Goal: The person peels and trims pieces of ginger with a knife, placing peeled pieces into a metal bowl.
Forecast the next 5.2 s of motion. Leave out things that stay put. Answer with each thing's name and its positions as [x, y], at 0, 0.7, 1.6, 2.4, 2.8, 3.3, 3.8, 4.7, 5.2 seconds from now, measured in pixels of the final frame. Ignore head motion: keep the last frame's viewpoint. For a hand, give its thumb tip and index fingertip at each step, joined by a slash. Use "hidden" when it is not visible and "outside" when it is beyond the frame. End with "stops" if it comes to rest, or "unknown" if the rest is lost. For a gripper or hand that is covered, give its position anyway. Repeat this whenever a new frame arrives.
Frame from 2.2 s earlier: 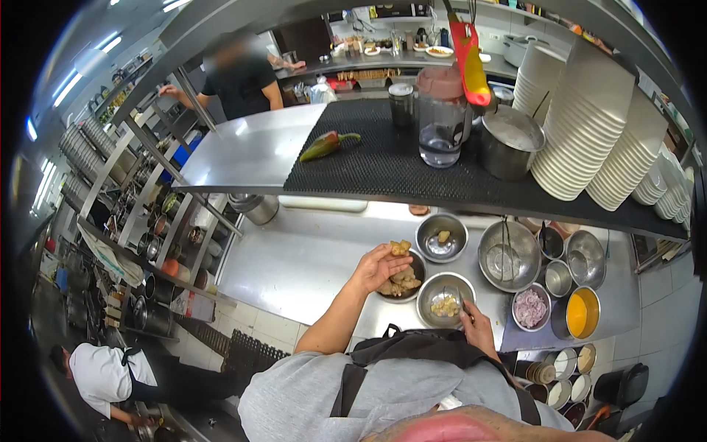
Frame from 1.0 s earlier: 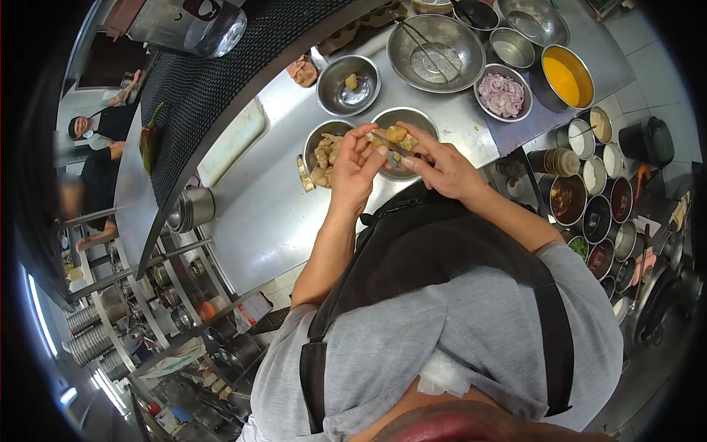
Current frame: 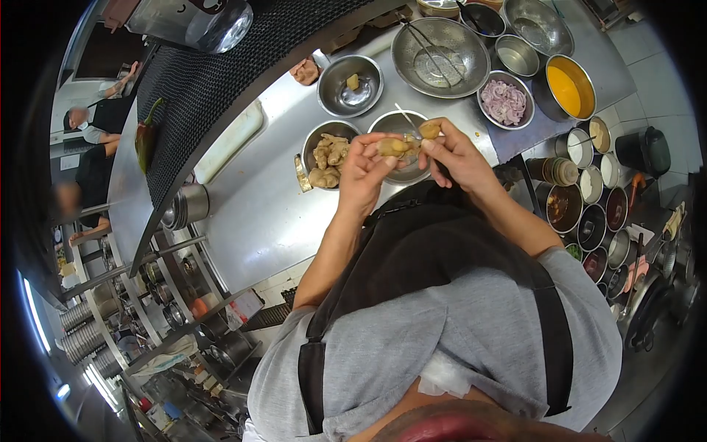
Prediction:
small paring knife: [410, 123] [401, 137] [391, 154] [389, 139] [384, 140] [381, 156] [388, 154] [395, 148] [387, 153]
small ginger knob: [430, 130] [388, 140] [383, 145] [385, 150] [350, 142] [373, 147] [378, 148] stops
larger oblong ginger piece: [392, 146] [371, 154] [372, 181] [393, 166] [346, 174] [366, 182] [358, 168] [370, 174] [356, 163]
left hand: [395, 159]/[386, 136] [388, 145]/[389, 138] [375, 150]/[380, 138] [380, 153]/[386, 141] [343, 150]/[347, 128] [370, 156]/[372, 143] [378, 157]/[376, 148] [377, 152]/[377, 131] [378, 153]/[373, 137]
right hand: [422, 145]/[417, 136] [418, 152]/[412, 132] [406, 168]/[391, 136] [398, 153]/[397, 151] [402, 160]/[388, 135] [401, 171]/[386, 140] [403, 166]/[391, 141] [410, 163]/[396, 136] [404, 165]/[390, 137]

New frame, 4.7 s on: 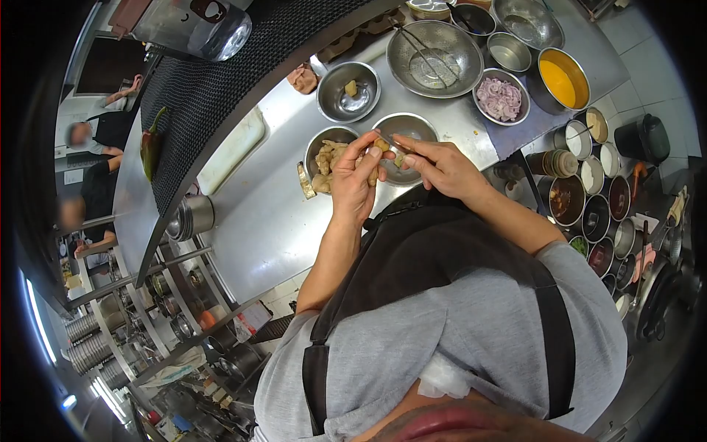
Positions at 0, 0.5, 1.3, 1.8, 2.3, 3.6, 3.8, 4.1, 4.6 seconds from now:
small paring knife: [394, 147] [387, 152] [392, 146] [389, 151] [382, 132] [382, 135] [391, 125] [391, 138] [389, 152]
larger oblong ginger piece: [371, 173] [357, 163] [367, 173] [369, 176] [366, 168] [365, 168] [361, 166] [361, 173] [368, 171]
left hand: [377, 152]/[375, 132] [378, 152]/[372, 138] [370, 149]/[372, 131] [373, 152]/[372, 142] [383, 157]/[382, 144] [388, 159]/[383, 143] [382, 159]/[379, 138] [366, 151]/[362, 132] [367, 145]/[369, 134]
right hand: [410, 160]/[395, 136] [404, 163]/[389, 136] [406, 163]/[391, 134] [400, 163]/[387, 130] [404, 156]/[398, 148] [402, 153]/[395, 140] [409, 145]/[398, 137] [410, 157]/[395, 135] [401, 166]/[388, 132]

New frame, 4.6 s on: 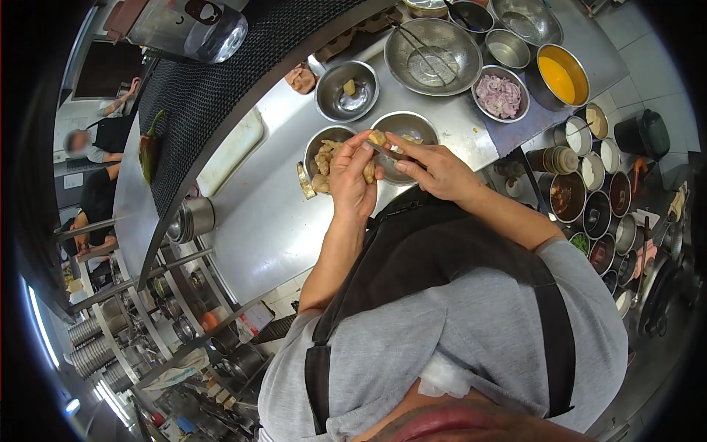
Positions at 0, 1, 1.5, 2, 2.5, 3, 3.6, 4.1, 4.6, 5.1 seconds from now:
small paring knife: [389, 151] [390, 142] [384, 145] [396, 127] [391, 147] [388, 154] [390, 155] [388, 149] [386, 146] [392, 137]
small ginger knob: [377, 138] [380, 143] [378, 140] [387, 147] [371, 146] [379, 144] [379, 142] [382, 146] [385, 152] [368, 144]
left hand: [366, 144]/[368, 133] [377, 149]/[375, 137] [377, 150]/[370, 143] [381, 153]/[373, 143] [362, 148]/[364, 137] [369, 152]/[370, 138] [368, 150]/[368, 139] [375, 153]/[373, 141] [377, 156]/[375, 144] [363, 150]/[364, 134]
right hand: [401, 166]/[388, 131] [406, 157]/[397, 142] [401, 158]/[389, 132] [408, 142]/[402, 135] [406, 160]/[391, 138] [403, 167]/[388, 138] [403, 168]/[389, 135] [404, 160]/[388, 135] [402, 160]/[389, 143] [409, 156]/[394, 134]

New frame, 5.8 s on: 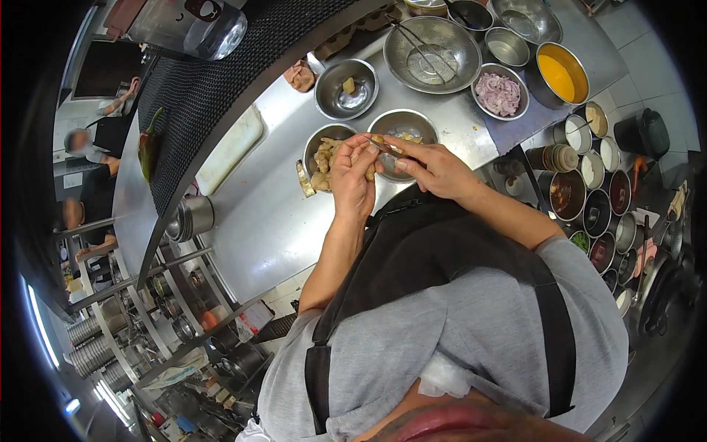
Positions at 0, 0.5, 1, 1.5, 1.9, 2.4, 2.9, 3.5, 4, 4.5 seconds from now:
small paring knife: [388, 149] [384, 142] [388, 143] [385, 145] [382, 147] [382, 134] [388, 137] [384, 149] stops
larger oblong ginger piece: [369, 171] [361, 163] [368, 170] [369, 169] [355, 161] [361, 162] [361, 167] [369, 168] [359, 159] [355, 159]
right hand: [402, 165]/[389, 140] [398, 156]/[389, 134] [406, 161]/[394, 138] [400, 158]/[383, 129] [398, 163]/[382, 132] [399, 151]/[391, 133] [403, 154]/[390, 130] [400, 161]/[387, 132] stops

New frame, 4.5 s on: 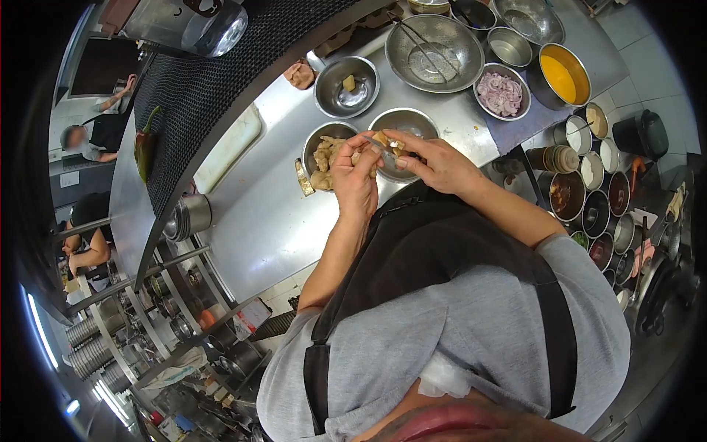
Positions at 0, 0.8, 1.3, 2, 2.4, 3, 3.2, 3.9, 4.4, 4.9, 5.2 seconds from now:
small paring knife: [387, 148] [387, 146] [387, 130] [399, 133] [389, 133] [385, 145] [386, 147] [394, 129] [391, 147] stops
small ginger knob: [379, 138] [383, 141] [384, 146] [347, 102] stops
larger oblong ginger piece: [358, 159] [360, 160] [371, 174] [336, 141] [353, 139] [373, 138] [377, 138] [388, 141] [379, 139] stops
left hand: [376, 148]/[371, 133] [379, 152]/[373, 141] [379, 154]/[376, 139] [330, 136]/[333, 126] [350, 144]/[347, 127] [364, 145]/[367, 124] [369, 147]/[375, 126] [382, 150]/[382, 125] [372, 146]/[375, 125] unknown
right hand: [401, 161]/[388, 130] [403, 162]/[391, 137] [408, 150]/[397, 140] [414, 149]/[404, 130] [407, 150]/[396, 136] [402, 160]/[388, 128] [403, 162]/[388, 132] [411, 145]/[401, 139] [410, 163]/[398, 130] [411, 163]/[398, 128] [405, 160]/[391, 126]

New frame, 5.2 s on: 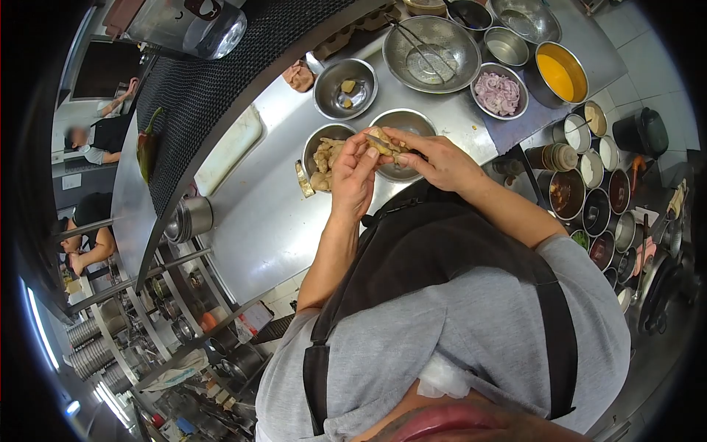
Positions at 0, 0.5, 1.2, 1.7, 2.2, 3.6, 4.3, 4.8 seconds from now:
small paring knife: [388, 146] [385, 132] [389, 143] [388, 141] [386, 126] [387, 135] [384, 143] [380, 127]
larger oblong ginger piece: [378, 140] [385, 146] [370, 135] [372, 139] [381, 142] [365, 133] [370, 136] [380, 140]
left hand: [373, 149]/[374, 129] [379, 154]/[379, 134] [363, 140]/[360, 129] [372, 145]/[362, 133] [381, 153]/[369, 134] [361, 142]/[353, 121] [368, 141]/[360, 127] [380, 147]/[368, 130]
right hand: [402, 159]/[387, 126] [402, 148]/[392, 142] [404, 157]/[393, 134] [399, 154]/[391, 128] [405, 142]/[399, 139] [403, 152]/[390, 133] [397, 157]/[384, 129] [398, 146]/[392, 139]

